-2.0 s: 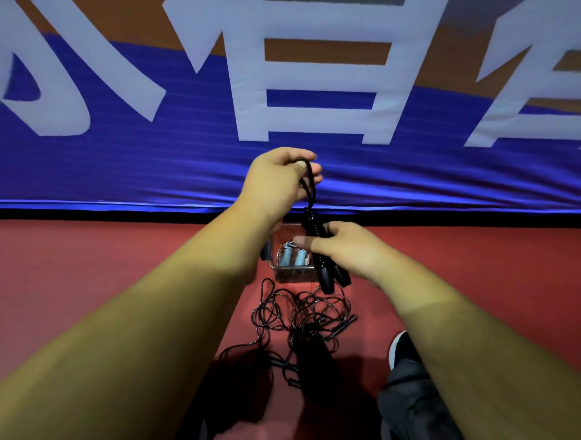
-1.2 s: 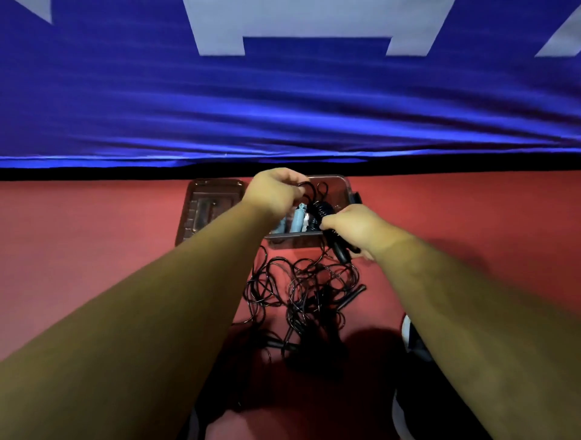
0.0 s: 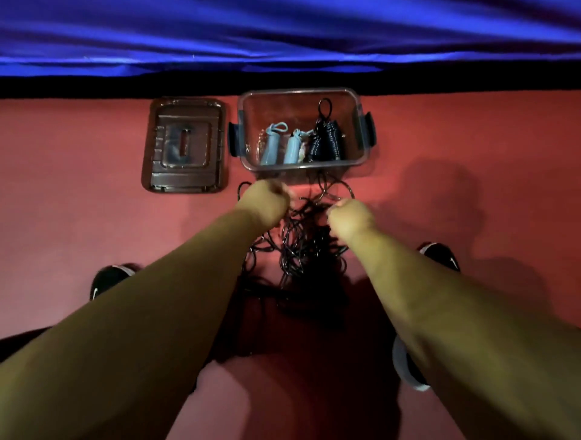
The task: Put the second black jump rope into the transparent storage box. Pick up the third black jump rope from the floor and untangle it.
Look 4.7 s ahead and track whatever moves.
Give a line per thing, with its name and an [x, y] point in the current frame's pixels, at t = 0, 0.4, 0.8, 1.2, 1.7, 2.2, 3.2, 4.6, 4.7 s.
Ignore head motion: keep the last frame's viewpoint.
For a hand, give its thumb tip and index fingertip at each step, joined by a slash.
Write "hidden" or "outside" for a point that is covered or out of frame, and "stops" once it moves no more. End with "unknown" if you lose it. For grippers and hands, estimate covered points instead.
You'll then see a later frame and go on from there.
loose black jump rope: [307, 238] [293, 235] [285, 234] [271, 231] [267, 228] [299, 230] [317, 239] [459, 1] hidden
left hand: [281, 199]/[293, 206] [245, 245]/[224, 235] [249, 250]/[234, 238] [235, 209]/[242, 221] [237, 197]/[249, 207] [261, 223]/[262, 216] [291, 263]/[294, 249] unknown
right hand: [332, 214]/[327, 219] [298, 220]/[305, 231] [302, 247]/[308, 235] [273, 214]/[289, 204] [255, 202]/[253, 218] [339, 210]/[336, 222] [330, 230]/[333, 233] unknown

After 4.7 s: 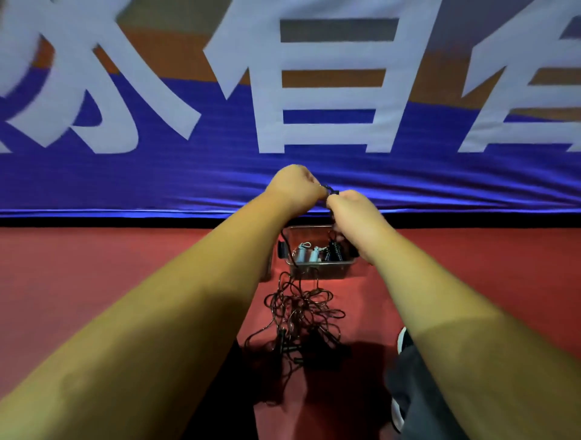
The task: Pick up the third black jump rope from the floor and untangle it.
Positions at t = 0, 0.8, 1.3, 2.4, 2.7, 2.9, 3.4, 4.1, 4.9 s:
loose black jump rope: [330, 198] [338, 199] [359, 192] [342, 198] [350, 192] [353, 202] [336, 196] [339, 209] [348, 183]
left hand: [327, 190]/[317, 194] [300, 150]/[305, 150] [337, 232]/[318, 222] [313, 187]/[319, 182] [330, 236]/[334, 237] [327, 195]/[333, 200] [303, 168]/[315, 174] [297, 145]/[305, 150] [340, 202]/[331, 167]
right hand: [324, 207]/[329, 212] [317, 202]/[312, 209] [358, 158]/[353, 154] [328, 164]/[320, 174] [352, 146]/[341, 148] [348, 168]/[335, 176] [323, 176]/[314, 175] [326, 185]/[312, 203] [347, 148]/[342, 147]

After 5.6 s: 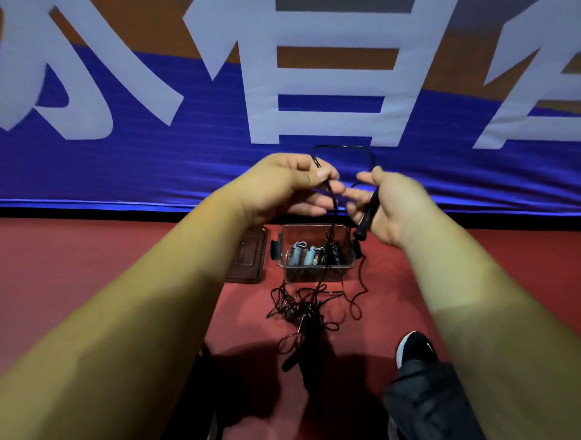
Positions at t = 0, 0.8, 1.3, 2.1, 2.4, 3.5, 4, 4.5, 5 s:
loose black jump rope: [363, 210] [354, 191] [341, 247] [345, 228] [356, 219] [334, 239] [326, 233] [322, 239] [331, 244]
tangled black jump rope: [304, 316] [299, 305] [310, 290] [296, 286] [301, 291] [308, 275] [308, 273] [307, 259] [300, 320]
left hand: [328, 173]/[334, 178] [315, 257]/[325, 258] [301, 155]/[307, 168] [286, 264]/[299, 248] [287, 264]/[303, 250] [298, 205]/[306, 211] [288, 195]/[298, 206] [282, 185]/[288, 197] [293, 164]/[292, 182]
right hand: [372, 173]/[354, 180] [355, 146]/[350, 144] [318, 236]/[306, 247] [356, 183]/[346, 186] [387, 181]/[378, 178] [318, 215]/[306, 212] [307, 227]/[327, 222] [327, 262]/[336, 258] [305, 244]/[299, 244]

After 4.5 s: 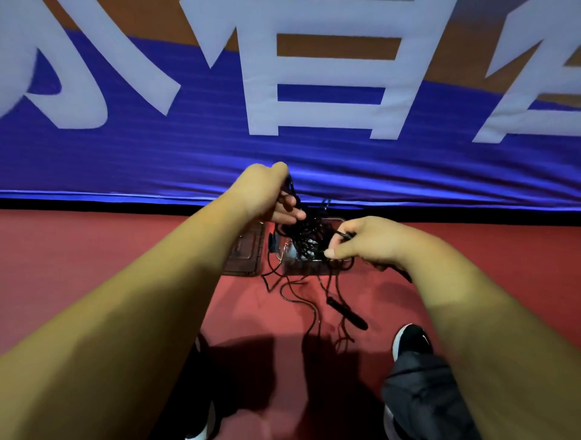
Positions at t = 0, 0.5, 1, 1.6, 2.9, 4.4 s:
loose black jump rope: [322, 231] [332, 236] [361, 204] [361, 202] [347, 205] [332, 205]
tangled black jump rope: [309, 249] [303, 316] stops
left hand: [282, 176]/[288, 188] [294, 154]/[293, 172] [337, 250]/[329, 251] [337, 198]/[327, 207] [325, 233]/[324, 234] [309, 202]/[309, 208]
right hand: [327, 254]/[336, 250] [306, 235]/[299, 236] [345, 155]/[340, 156] [361, 140]/[348, 148] [357, 158]/[347, 161] [326, 209]/[321, 207]

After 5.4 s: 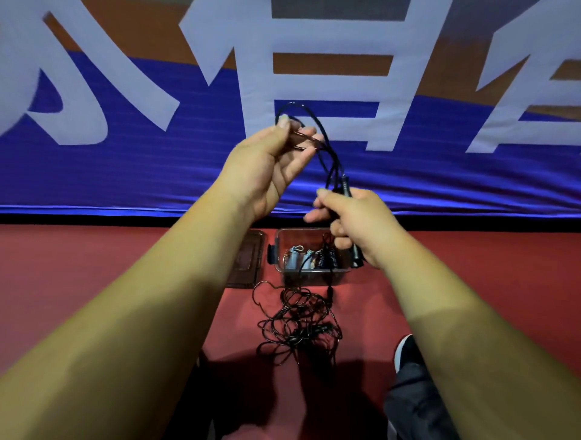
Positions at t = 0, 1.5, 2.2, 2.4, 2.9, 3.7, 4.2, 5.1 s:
loose black jump rope: [343, 195] [340, 208] [374, 194] [350, 201] [348, 194] [371, 182] [387, 196] [322, 208]
tangled black jump rope: [301, 327] [301, 327] [301, 327] [301, 327] [301, 327] [301, 327] [305, 336] [281, 341]
left hand: [287, 121]/[299, 129] [272, 120]/[295, 139] [303, 158]/[311, 165] [301, 123]/[311, 129] [276, 115]/[294, 139] [333, 271]/[323, 269] [280, 314]/[297, 275] [305, 227]/[300, 222]
right hand: [319, 192]/[319, 204] [316, 180]/[315, 195] [406, 128]/[365, 150] [362, 163]/[330, 189] [335, 159]/[338, 174] [389, 133]/[388, 148] [406, 159]/[400, 168] [306, 209]/[299, 209]

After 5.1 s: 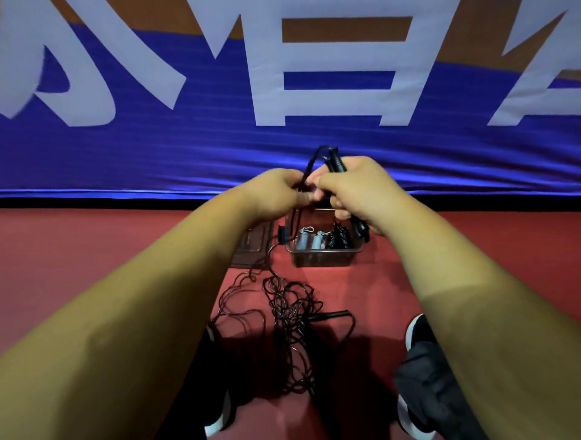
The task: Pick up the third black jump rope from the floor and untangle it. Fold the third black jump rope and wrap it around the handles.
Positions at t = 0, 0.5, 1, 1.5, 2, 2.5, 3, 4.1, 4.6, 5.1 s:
loose black jump rope: [336, 181] [344, 180] [348, 179] [340, 170] [346, 149] [341, 151] [330, 151] [342, 150] stops
left hand: [318, 202]/[313, 198] [329, 168]/[326, 166] [320, 165]/[346, 161] [311, 153]/[324, 161] [318, 163]/[330, 161] [326, 115]/[333, 135] [310, 109]/[319, 125] [343, 115]/[343, 119] [337, 113]/[337, 117] [330, 105]/[322, 120]
right hand: [319, 183]/[311, 183] [336, 193]/[340, 201] [329, 195]/[347, 192] [343, 181]/[348, 190] [347, 163]/[348, 178] [337, 176]/[331, 173] [331, 177]/[327, 169] [331, 164]/[331, 164] [310, 168]/[322, 162] [314, 162]/[327, 169]

